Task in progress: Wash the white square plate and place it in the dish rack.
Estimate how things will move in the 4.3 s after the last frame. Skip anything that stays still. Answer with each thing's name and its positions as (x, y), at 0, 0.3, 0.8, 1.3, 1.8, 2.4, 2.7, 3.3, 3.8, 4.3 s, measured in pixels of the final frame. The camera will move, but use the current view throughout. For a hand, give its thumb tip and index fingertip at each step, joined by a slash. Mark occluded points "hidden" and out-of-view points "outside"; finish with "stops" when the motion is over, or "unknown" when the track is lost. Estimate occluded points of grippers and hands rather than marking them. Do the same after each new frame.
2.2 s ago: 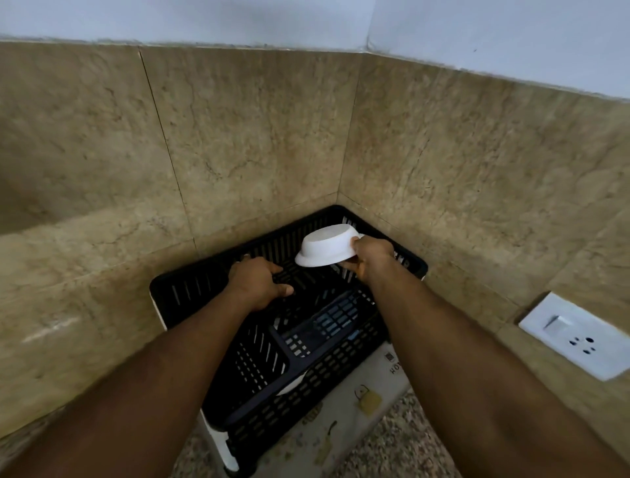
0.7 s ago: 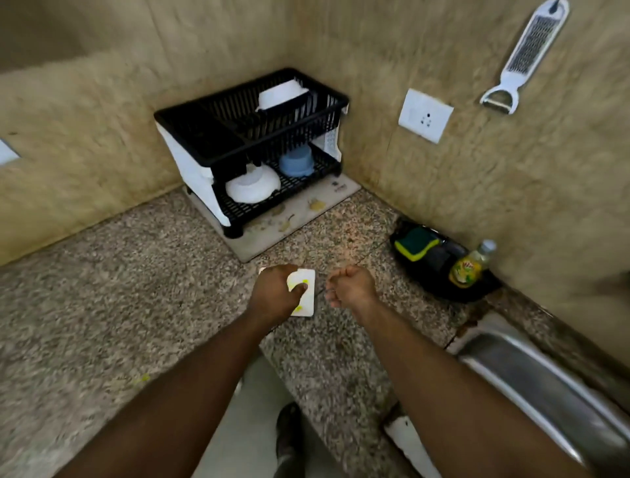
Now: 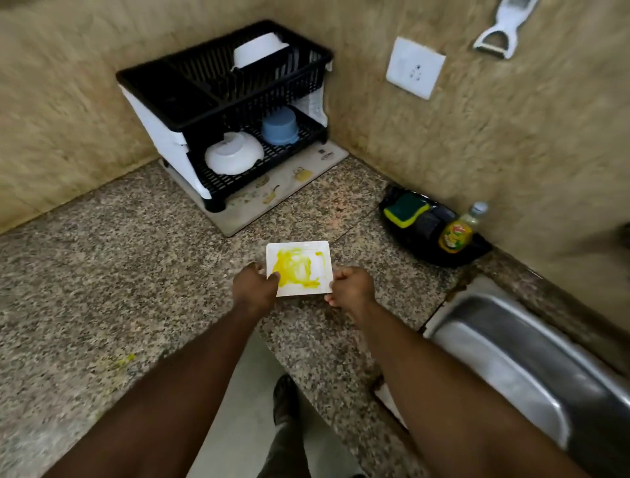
white square plate: (299, 268) (412, 288) (613, 347) (629, 336) (628, 337) (621, 329) (610, 324) outside (628, 326) (596, 323)
left hand: (281, 272)/(266, 272) (379, 274)/(380, 291) (565, 323)/(567, 332) (584, 308)/(588, 317) (585, 308)/(590, 317) (580, 304)/(584, 309) (574, 296)/(573, 303) (591, 298)/(593, 305) (588, 301)/(586, 305) (568, 298)/(554, 301)
right hand: (334, 288)/(332, 285) (448, 323)/(449, 319) outside outside outside outside outside outside outside (626, 396)/outside

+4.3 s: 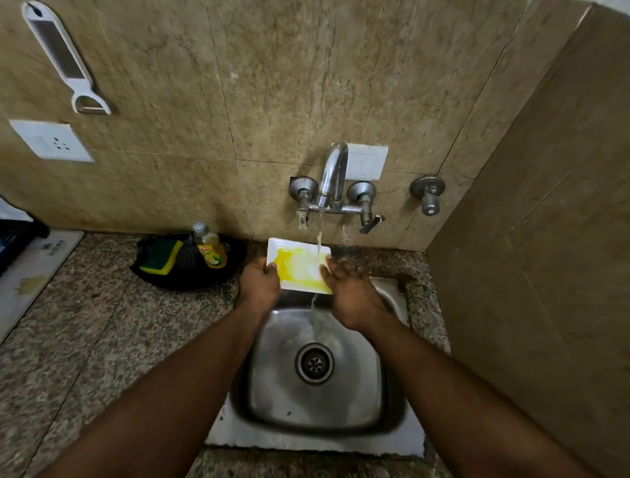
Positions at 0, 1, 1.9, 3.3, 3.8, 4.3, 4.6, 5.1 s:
white square plate: (299, 266) (308, 286) (312, 286) (328, 277) (324, 277) (326, 277) (323, 280) (316, 270)
left hand: (274, 263)/(276, 266) (284, 266)/(288, 268) (293, 259)/(292, 274) (296, 257)/(313, 267) (293, 252)/(310, 263) (296, 252)/(313, 258) (293, 257)/(314, 266) (291, 250)/(309, 258)
right hand: (335, 301)/(323, 265) (329, 282)/(328, 281) (323, 268)/(325, 269) (301, 286)/(301, 255) (298, 300)/(296, 264) (300, 287)/(297, 253) (301, 285)/(305, 259) (306, 272)/(311, 242)

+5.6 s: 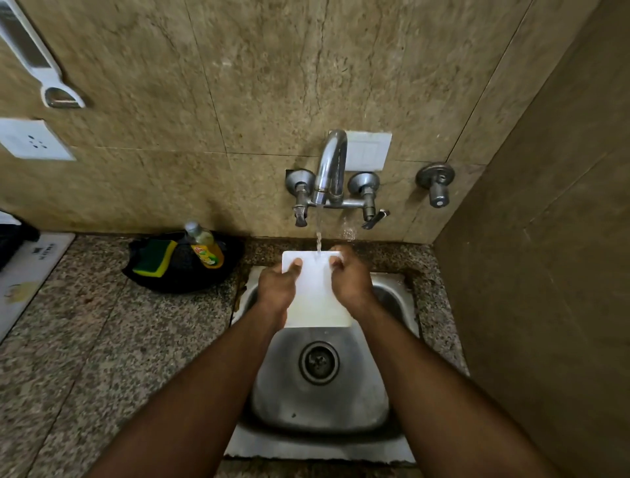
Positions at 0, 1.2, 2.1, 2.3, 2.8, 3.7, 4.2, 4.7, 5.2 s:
white square plate: (316, 289) (329, 289) (326, 270) (323, 276) (321, 270) (286, 274) (300, 269) (344, 277) (331, 268)
left hand: (299, 260)/(301, 271) (298, 252)/(303, 272) (333, 292)/(324, 265) (318, 280)/(304, 253) (303, 274)/(282, 240) (275, 289)/(278, 274) (283, 277)/(283, 266) (308, 265)/(322, 266) (305, 256)/(313, 260)
right hand: (334, 258)/(330, 250) (338, 281)/(343, 281) (349, 261)/(340, 266) (339, 267)/(327, 275) (334, 261)/(329, 267) (283, 294)/(293, 272) (303, 302)/(319, 283) (319, 285)/(319, 256) (354, 280)/(360, 254)

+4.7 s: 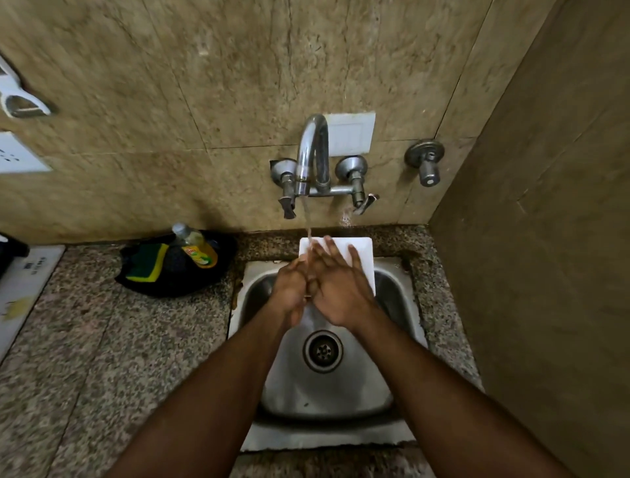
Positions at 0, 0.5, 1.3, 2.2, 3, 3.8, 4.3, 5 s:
white square plate: (339, 266) (324, 259) (321, 270) (309, 280) (326, 253) (318, 263) (318, 270) (314, 262)
left hand: (302, 257)/(316, 257) (298, 249)/(307, 252) (308, 252)/(321, 257) (281, 264)/(300, 265) (298, 254)/(299, 248) (289, 256)/(289, 257) (296, 256)/(289, 244) (283, 270)/(279, 272)
right hand: (313, 278)/(311, 247) (348, 269)/(352, 243) (309, 295)/(307, 253) (313, 262)/(321, 235) (341, 255)/(352, 248) (359, 204)/(369, 203) (349, 236)/(370, 213) (341, 250)/(337, 246)

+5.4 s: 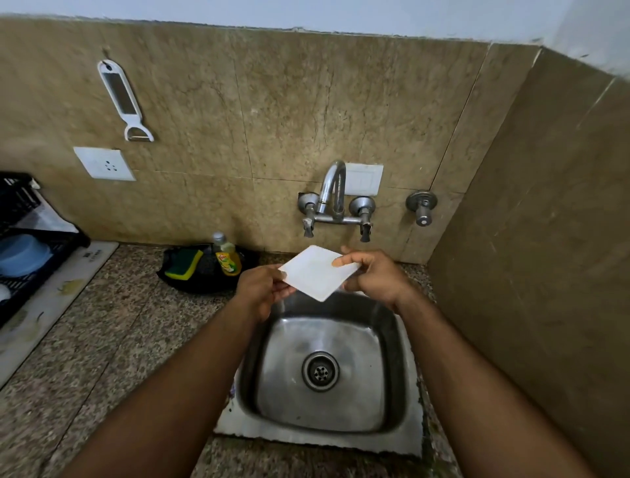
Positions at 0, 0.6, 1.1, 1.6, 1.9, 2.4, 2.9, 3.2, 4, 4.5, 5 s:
white square plate: (318, 273) (325, 263) (326, 242) (326, 221) (326, 226) (324, 258) (274, 294) (155, 284) outside outside outside
left hand: (285, 280)/(290, 272) (294, 269)/(291, 263) (293, 249)/(289, 244) (290, 227)/(286, 220) (290, 231)/(287, 224) (291, 264)/(291, 258) (242, 296)/(241, 296) (120, 293)/(121, 293) outside outside outside
right hand: (342, 287)/(334, 266) (358, 264)/(352, 258) (361, 242)/(356, 233) (365, 222)/(361, 214) (364, 227)/(359, 220) (359, 258)/(355, 252) (305, 288)/(305, 288) (187, 275)/(189, 278) outside outside outside

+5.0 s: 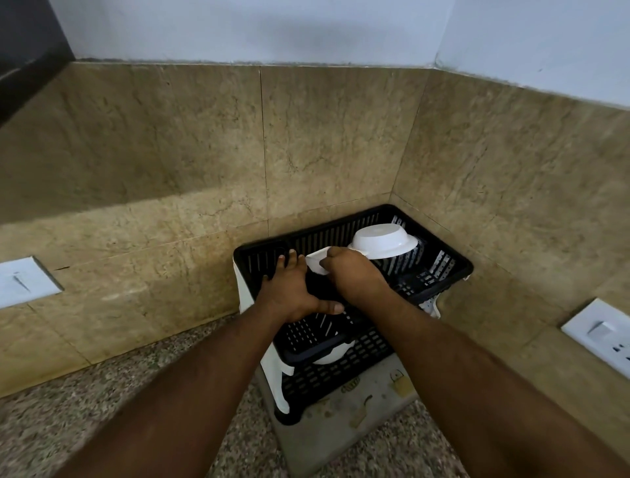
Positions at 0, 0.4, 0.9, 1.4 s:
white square plate: (319, 260) (325, 260) (333, 267) (333, 267)
left hand: (343, 310)/(302, 252) (343, 308)/(300, 251) (385, 348)/(361, 337) unknown
right hand: (333, 273)/(328, 270) (338, 276)/(327, 268) (417, 338)/(402, 315) unknown

